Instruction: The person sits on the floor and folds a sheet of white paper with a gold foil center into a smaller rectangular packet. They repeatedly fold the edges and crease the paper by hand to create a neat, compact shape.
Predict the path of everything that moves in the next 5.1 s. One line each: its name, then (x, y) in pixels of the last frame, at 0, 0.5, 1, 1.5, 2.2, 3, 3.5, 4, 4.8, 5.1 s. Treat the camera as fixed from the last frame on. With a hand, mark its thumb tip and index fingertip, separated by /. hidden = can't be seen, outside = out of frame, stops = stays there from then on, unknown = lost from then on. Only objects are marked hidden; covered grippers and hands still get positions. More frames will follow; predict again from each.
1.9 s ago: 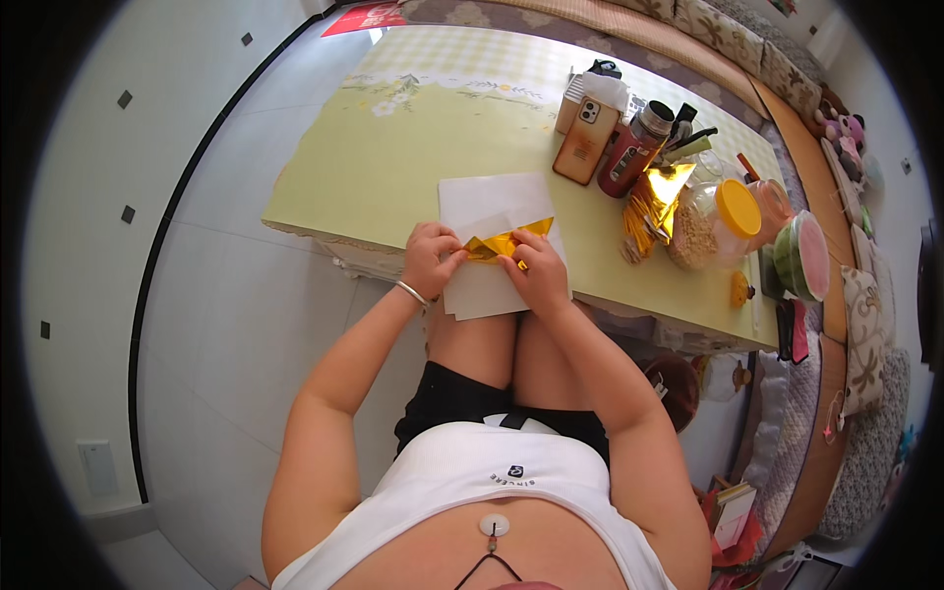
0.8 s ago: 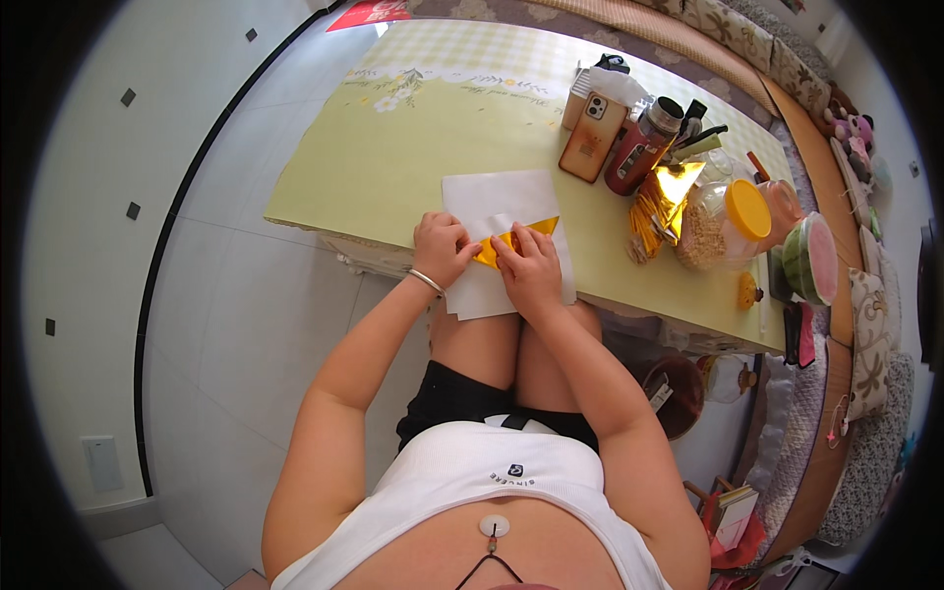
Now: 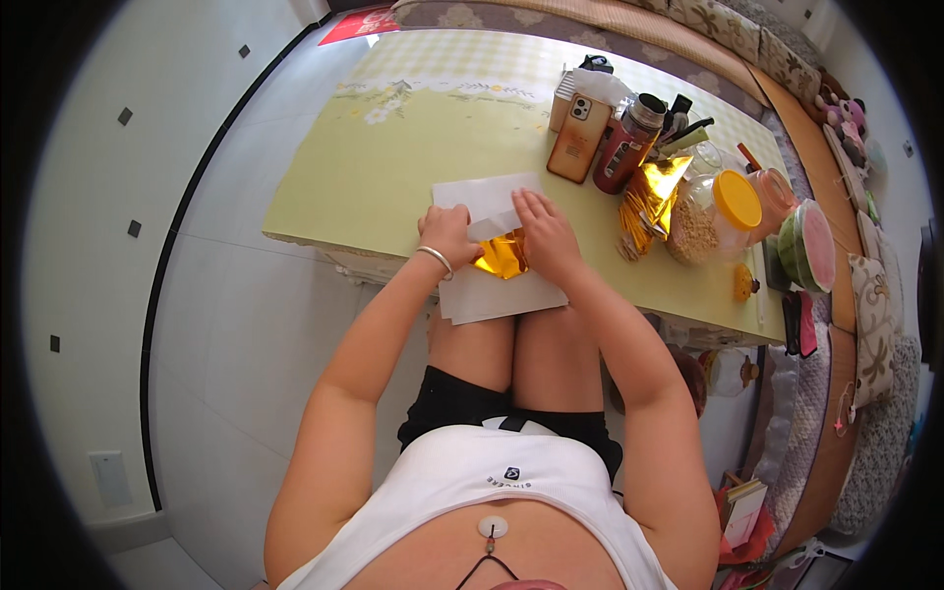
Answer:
gold foil paper sheet: (501, 251) (504, 259) (501, 258) (501, 255) (499, 242) (498, 236) (571, 224) (663, 190) stops
stack of white-backed paper sheets: (493, 220) (493, 220) (493, 220) (493, 220) (493, 220) (493, 220) (493, 220) (493, 220) (509, 256) (497, 254)
left hand: (475, 244)/(464, 232) (487, 272)/(491, 245) (468, 269)/(468, 247) (496, 276)/(468, 250) (461, 250)/(460, 239) (450, 246)/(451, 234) (519, 245)/(513, 245) (645, 198)/(640, 202) (488, 288)/(478, 257) (481, 311)/(478, 286)
right hand: (528, 227)/(512, 191) (524, 254)/(507, 227) (531, 269)/(526, 232) (522, 267)/(526, 229) (532, 257)/(533, 230) (545, 247)/(543, 245) (638, 243)/(625, 232) (659, 284)/(651, 276) (555, 302)/(538, 280) (554, 290)/(545, 276)

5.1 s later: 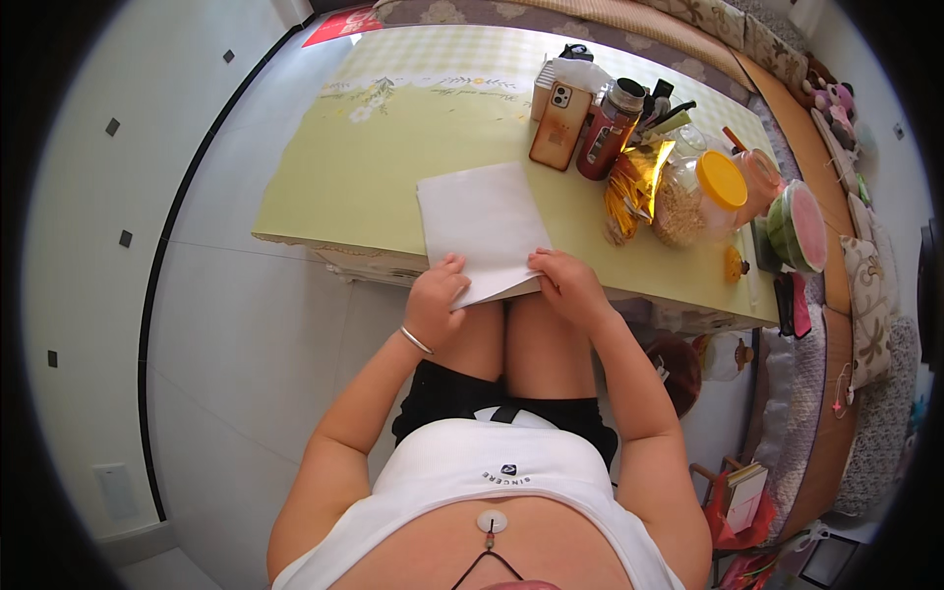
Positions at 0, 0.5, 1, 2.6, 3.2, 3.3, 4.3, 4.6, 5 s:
left hand: (470, 300)/(466, 274) (434, 230)/(437, 240) (444, 234)/(445, 239) (437, 239)/(429, 247) (436, 236)/(425, 248) (438, 241)/(426, 251) (434, 235)/(424, 247) (434, 235)/(425, 241) (468, 252)/(477, 227)
right hand: (542, 277)/(533, 263) (535, 226)/(542, 232) (537, 228)/(541, 236) (532, 218)/(549, 230) (531, 215)/(546, 232) (531, 214)/(546, 231) (531, 216)/(542, 227) (530, 216)/(541, 226) (531, 216)/(544, 217)

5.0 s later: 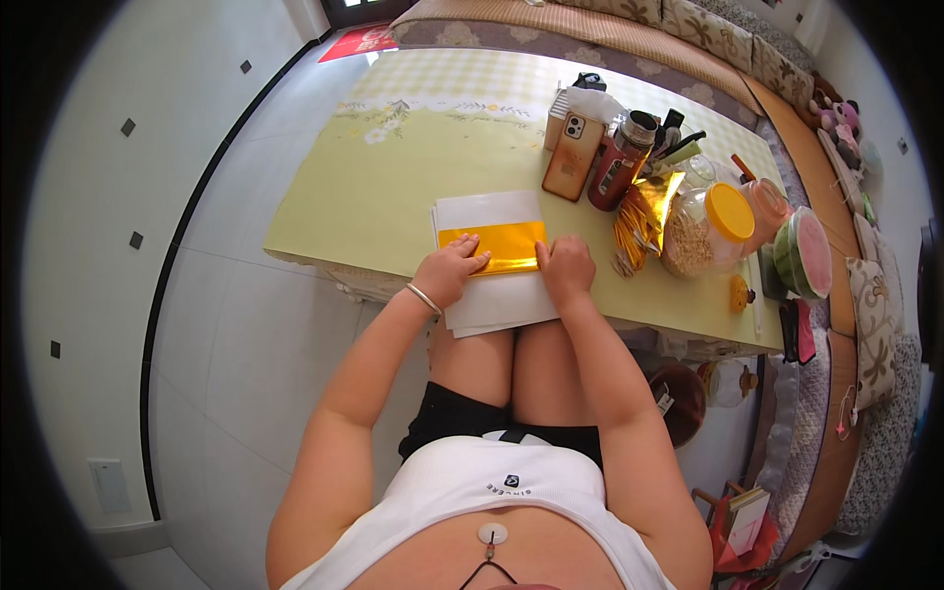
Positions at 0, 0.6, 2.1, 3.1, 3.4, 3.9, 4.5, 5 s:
gold foil paper sheet: (494, 248) (490, 254) (491, 272) (493, 282) (493, 275) stops
left hand: (479, 281)/(489, 255) (451, 275)/(447, 243) (448, 260)/(434, 264) (448, 272)/(436, 271) (454, 278)/(441, 270) (457, 281)/(444, 272) (454, 278)/(445, 278) (455, 275)/(447, 267)
right hand: (542, 246)/(555, 247) (533, 276)/(545, 239) (539, 268)/(543, 279) (542, 276)/(551, 286) (545, 266)/(553, 276) stops

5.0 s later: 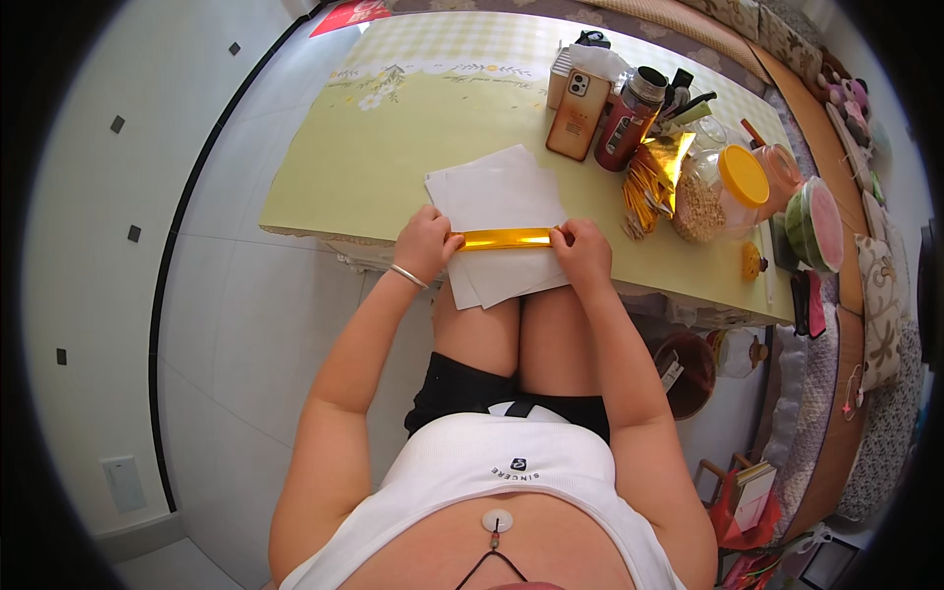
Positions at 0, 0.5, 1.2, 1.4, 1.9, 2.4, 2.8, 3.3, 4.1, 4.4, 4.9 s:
gold foil paper sheet: (504, 239) (514, 238) (507, 236) (524, 233) (484, 226) (503, 214) (487, 215) (486, 210) (485, 210) (484, 210) (496, 227)
left hand: (456, 240)/(448, 232) (479, 246)/(512, 239) (477, 249)/(476, 239) (507, 246)/(502, 243) (473, 232)/(489, 232) (498, 280)/(500, 250) (475, 271)/(484, 255) (482, 285)/(484, 243) (484, 276)/(481, 230) (472, 261)/(478, 235) (463, 247)/(462, 243)
right hand: (555, 232)/(562, 237) (531, 244)/(544, 210) (550, 245)/(549, 237) (549, 243)/(550, 236) (565, 251)/(550, 233) (537, 268)/(537, 265) (531, 271)/(514, 251) (531, 256)/(518, 228) (537, 252)/(511, 229) (529, 252)/(510, 226) (531, 240)/(537, 239)

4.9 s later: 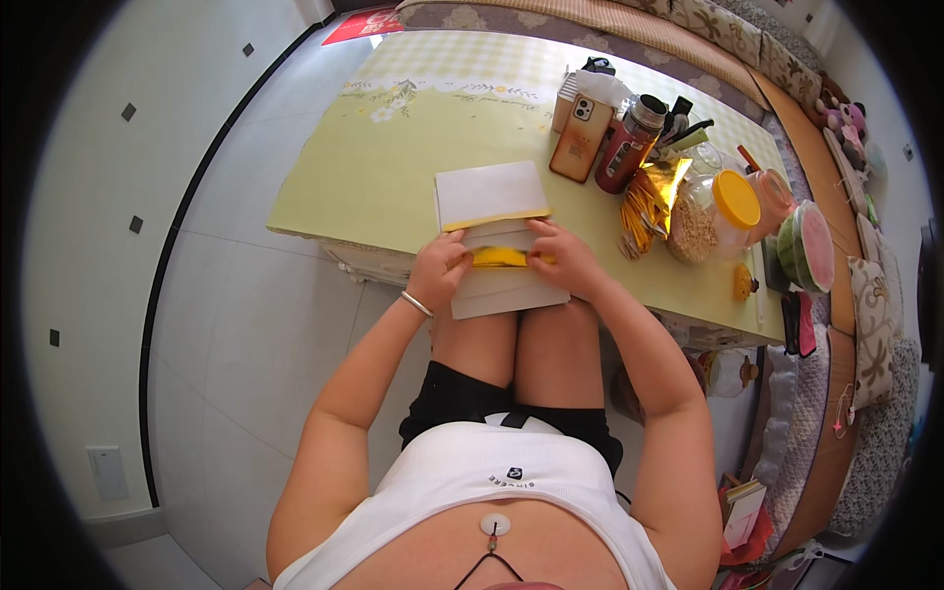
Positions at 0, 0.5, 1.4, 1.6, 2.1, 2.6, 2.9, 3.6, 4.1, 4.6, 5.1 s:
gold foil paper sheet: (499, 242) (493, 234) (497, 230) (499, 229) (496, 231) (486, 230) (478, 230) (477, 230) (478, 238) (490, 243) (492, 243)
left hand: (467, 260)/(465, 256) (459, 236)/(450, 223) (515, 286)/(505, 232) (514, 289)/(499, 231) (477, 266)/(477, 235) (496, 255)/(494, 251) (496, 251)/(488, 257) (476, 258)/(473, 255) (434, 255)/(451, 242) (473, 272)/(474, 266) (458, 259)/(451, 259)
right hand: (532, 256)/(537, 255) (526, 218)/(537, 219) (537, 217)/(547, 200) (502, 269)/(509, 227) (546, 255)/(540, 234) (522, 261)/(523, 259) (525, 243)/(527, 230) (492, 300)/(487, 247) (500, 301)/(487, 261) (509, 272)/(509, 260) (498, 262)/(507, 264)

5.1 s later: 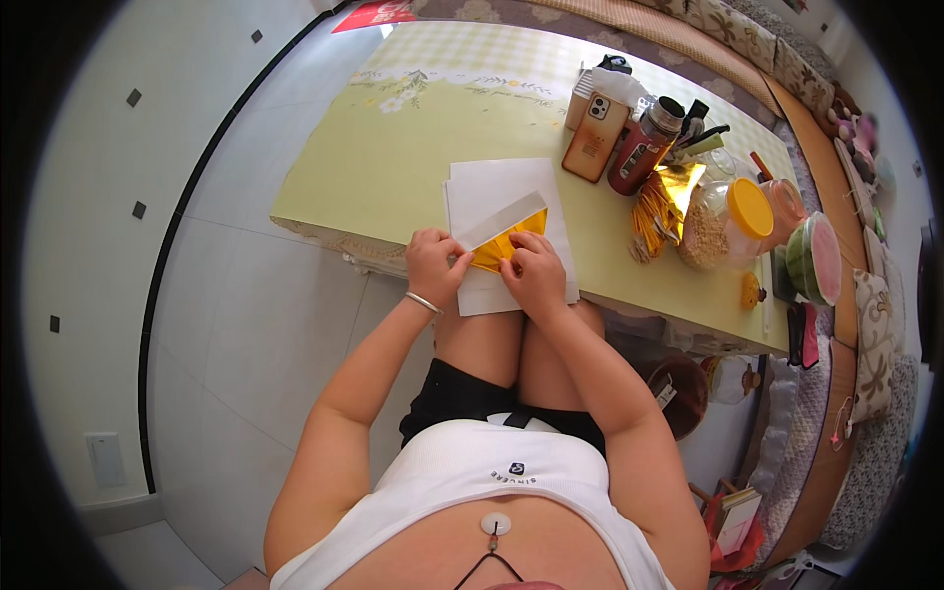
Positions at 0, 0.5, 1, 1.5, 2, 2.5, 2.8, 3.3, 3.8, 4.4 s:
gold foil paper sheet: (500, 240) (503, 240) (506, 240) (503, 243) (504, 253) (507, 251) (507, 245) (496, 213) (505, 227) (671, 170)
left hand: (465, 256)/(458, 256) (463, 259)/(458, 251) (466, 293)/(479, 260) (481, 253)/(465, 226) (488, 252)/(488, 242) (470, 272)/(471, 255) (466, 262)/(465, 250) (441, 235)/(443, 231) (449, 241)/(452, 234) (624, 183)/(626, 179)
right hand: (506, 260)/(515, 263) (508, 260)/(496, 240) (507, 264)/(496, 241) (518, 252)/(514, 223) (519, 241)/(499, 222) (553, 237)/(532, 215) (553, 233)/(533, 214) (550, 217)/(545, 213) (557, 240)/(553, 238) (574, 256)/(575, 244)

